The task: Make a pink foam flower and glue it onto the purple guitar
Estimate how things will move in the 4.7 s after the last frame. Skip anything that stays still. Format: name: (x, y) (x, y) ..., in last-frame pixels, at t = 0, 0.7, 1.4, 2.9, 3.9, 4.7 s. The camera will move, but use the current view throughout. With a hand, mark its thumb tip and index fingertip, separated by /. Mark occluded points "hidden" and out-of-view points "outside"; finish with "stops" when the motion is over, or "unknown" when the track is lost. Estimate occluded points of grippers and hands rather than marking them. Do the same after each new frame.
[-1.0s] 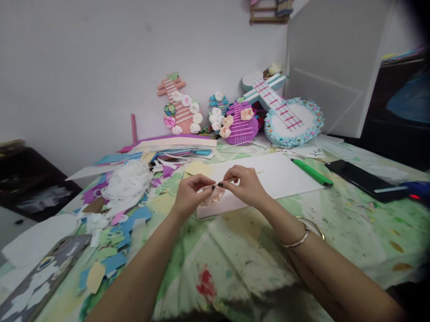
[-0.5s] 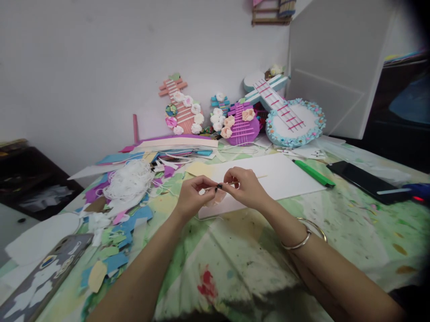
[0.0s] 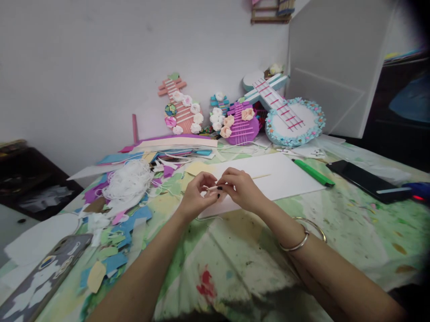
thin wooden stick: (243, 181) (246, 181) (247, 182) (244, 181) (246, 175) (221, 177)
left hand: (220, 195)/(216, 183) (218, 192)/(221, 182) (218, 187)/(222, 185) (214, 182)/(215, 182) (216, 187)/(217, 188) (215, 190)/(216, 188)
right hand: (222, 185)/(219, 190) (227, 179)/(221, 181) (227, 180)/(221, 182) (224, 186)/(217, 188) (227, 184)/(220, 184) (225, 180)/(218, 179)

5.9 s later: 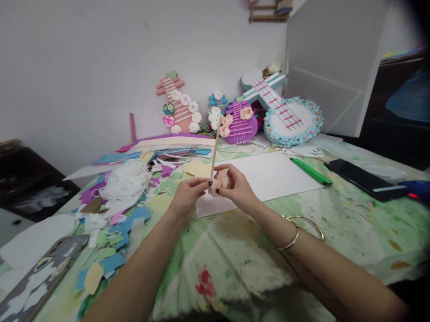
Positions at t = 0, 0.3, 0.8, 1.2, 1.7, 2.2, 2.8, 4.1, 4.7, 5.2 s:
pale pink foam flower: (219, 184) (220, 183) (220, 185) (220, 186) (218, 187) (222, 193) (225, 198) (226, 207) stops
thin wooden stick: (215, 151) (216, 153) (219, 154) (215, 154) (214, 153) (214, 155) (213, 159) (215, 166) stops
left hand: (213, 183)/(213, 180) (214, 184)/(213, 181) (215, 185)/(213, 182) (214, 185)/(213, 182) (215, 186)/(214, 184) (216, 190)/(214, 187) (217, 198)/(215, 193) (219, 207)/(217, 200) stops
right hand: (218, 190)/(216, 170) (219, 191)/(219, 177) (221, 193)/(220, 182) (222, 191)/(220, 182) (221, 194)/(219, 182) (221, 189)/(218, 184) (223, 181)/(219, 189) (227, 181)/(223, 195) (229, 187)/(224, 199) (229, 186)/(224, 201)

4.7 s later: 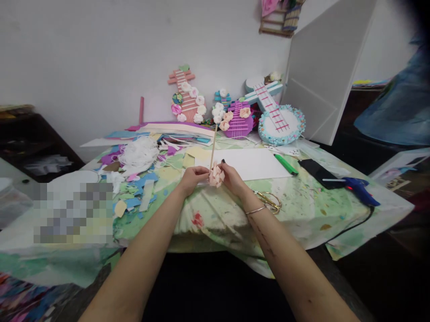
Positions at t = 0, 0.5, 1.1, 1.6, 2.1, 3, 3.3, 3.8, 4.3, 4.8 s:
thin wooden stick: (213, 148) (212, 149) (211, 147) (212, 147) (214, 147) (215, 150) (216, 149) (216, 149) (216, 150) (222, 149)

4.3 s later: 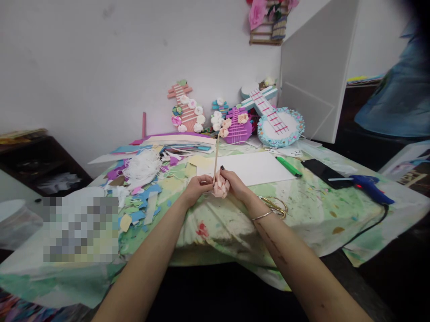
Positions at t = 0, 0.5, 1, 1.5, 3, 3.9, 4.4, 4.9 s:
pale pink foam flower: (221, 187) (221, 189) (222, 188) (220, 187) (217, 193) (218, 196) stops
thin wooden stick: (216, 157) (222, 157) (227, 156) (241, 162) (223, 170) stops
right hand: (221, 168)/(216, 180) (218, 174)/(216, 175) (221, 171)/(220, 171) (236, 167)/(234, 167) (218, 186)/(214, 181) (219, 191)/(216, 187) stops

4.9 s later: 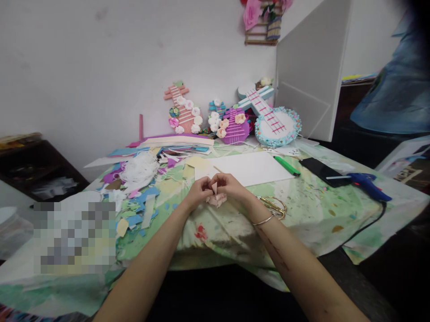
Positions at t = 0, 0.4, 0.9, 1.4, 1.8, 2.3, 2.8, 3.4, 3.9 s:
right hand: (219, 193)/(214, 187) (218, 192)/(212, 185) (218, 186)/(215, 177) (220, 187)/(215, 186) stops

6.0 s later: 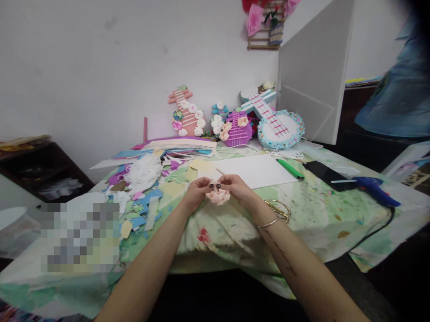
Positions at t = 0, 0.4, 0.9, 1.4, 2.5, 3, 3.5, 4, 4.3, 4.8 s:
thin wooden stick: (223, 174) (223, 174) (223, 174) (223, 174) (223, 177) (221, 182) (234, 157) (234, 169) (245, 189) (220, 173)
right hand: (217, 187)/(218, 185) (218, 186)/(219, 186) (218, 182)/(221, 187) (218, 182)/(220, 186) (234, 180)/(233, 181) (231, 181)/(229, 182) (239, 165)/(238, 166) (234, 174)/(233, 154) (245, 161)/(245, 162) (222, 176)/(215, 174)

